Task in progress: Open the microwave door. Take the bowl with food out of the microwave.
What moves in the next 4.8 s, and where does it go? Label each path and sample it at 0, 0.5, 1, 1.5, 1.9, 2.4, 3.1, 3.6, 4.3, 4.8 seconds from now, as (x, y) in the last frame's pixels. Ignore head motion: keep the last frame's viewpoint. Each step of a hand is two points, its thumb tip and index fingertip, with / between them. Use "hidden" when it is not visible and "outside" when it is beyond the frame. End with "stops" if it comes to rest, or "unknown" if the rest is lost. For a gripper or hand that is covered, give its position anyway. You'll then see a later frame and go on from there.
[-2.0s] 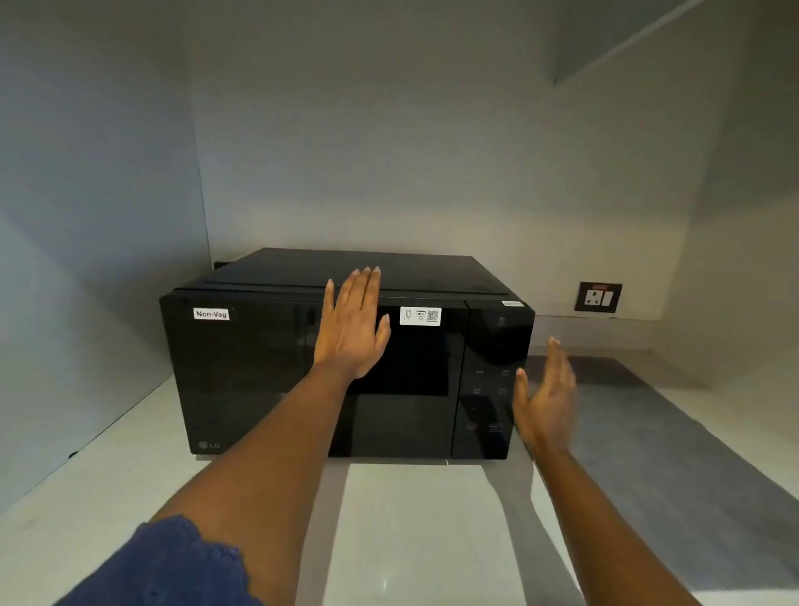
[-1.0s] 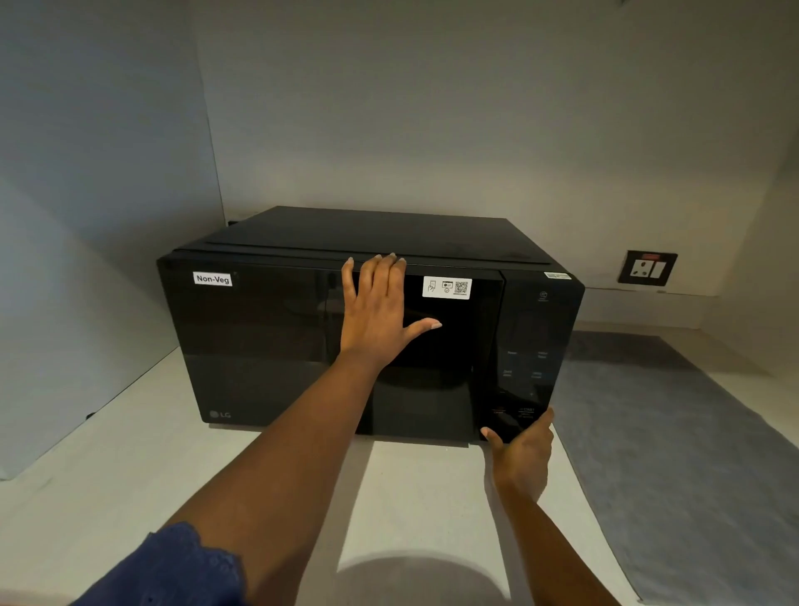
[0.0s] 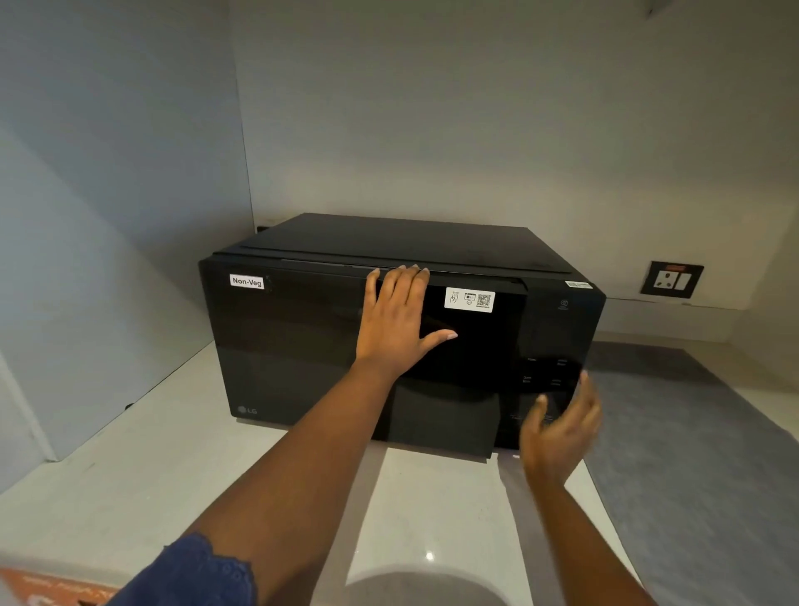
black microwave door: (356, 361) (354, 363) (350, 373) (348, 420) (304, 464) (181, 508) (155, 476) (129, 433) stops
left hand: (458, 325)/(421, 265) (441, 326)/(410, 258) (428, 305)/(407, 266) (377, 302)/(377, 316) (295, 311)/(309, 323) (172, 393)/(185, 390) (114, 373)/(97, 348) (271, 389)/(271, 374) (323, 339)/(325, 329) (343, 328)/(352, 324)
right hand: (544, 394)/(584, 373) (477, 288)/(488, 262) (483, 304)/(487, 283) (481, 341)/(455, 330) (406, 403)/(360, 398) (123, 535)/(36, 508) (131, 545)/(70, 480) (394, 434)/(374, 421) (403, 347)/(410, 340) (389, 341)/(386, 340)

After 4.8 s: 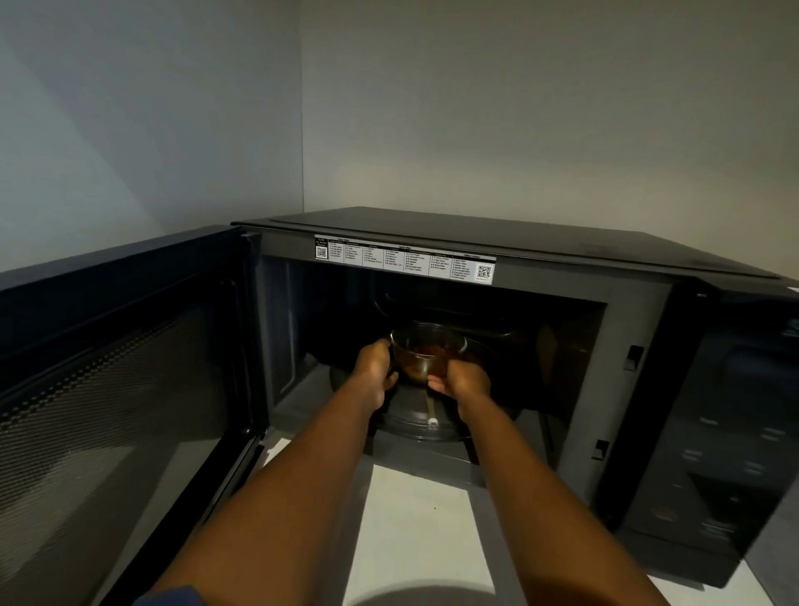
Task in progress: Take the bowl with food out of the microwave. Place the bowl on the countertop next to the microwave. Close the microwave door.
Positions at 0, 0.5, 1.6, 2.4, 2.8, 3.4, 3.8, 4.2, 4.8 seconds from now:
glass bowl of orange food: (427, 354) (432, 352) outside outside outside outside outside stops
left hand: (390, 343)/(402, 340) (399, 346)/(413, 345) (627, 564)/(627, 563) outside outside outside outside (772, 483)/outside (246, 270)/(296, 289)
right hand: (448, 366)/(444, 365) (450, 357)/(447, 359) outside/(774, 598) outside outside outside outside outside (464, 396)/(414, 377)

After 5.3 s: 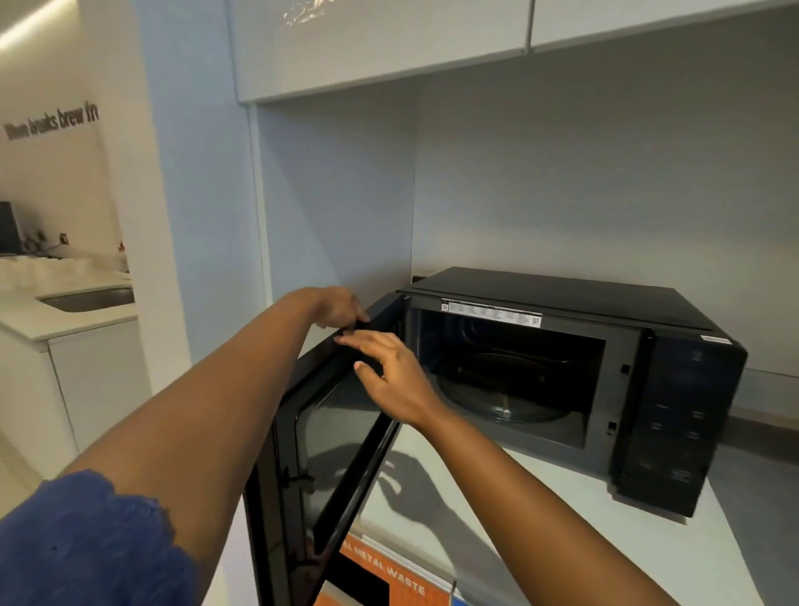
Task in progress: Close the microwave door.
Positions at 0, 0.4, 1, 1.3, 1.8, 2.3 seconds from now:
black microwave door: (337, 431) (356, 433) (470, 434) (498, 400) (494, 383) (488, 378)
left hand: (343, 322)/(362, 322) (360, 322)/(379, 324) (453, 317)/(447, 315) (536, 320)/(522, 304) (558, 356)/(537, 298) (561, 347)/(537, 301)
right hand: (357, 363)/(336, 336) (371, 349)/(356, 349) (480, 376)/(483, 334) (547, 365)/(557, 314) (566, 372)/(582, 309) (570, 361)/(585, 312)

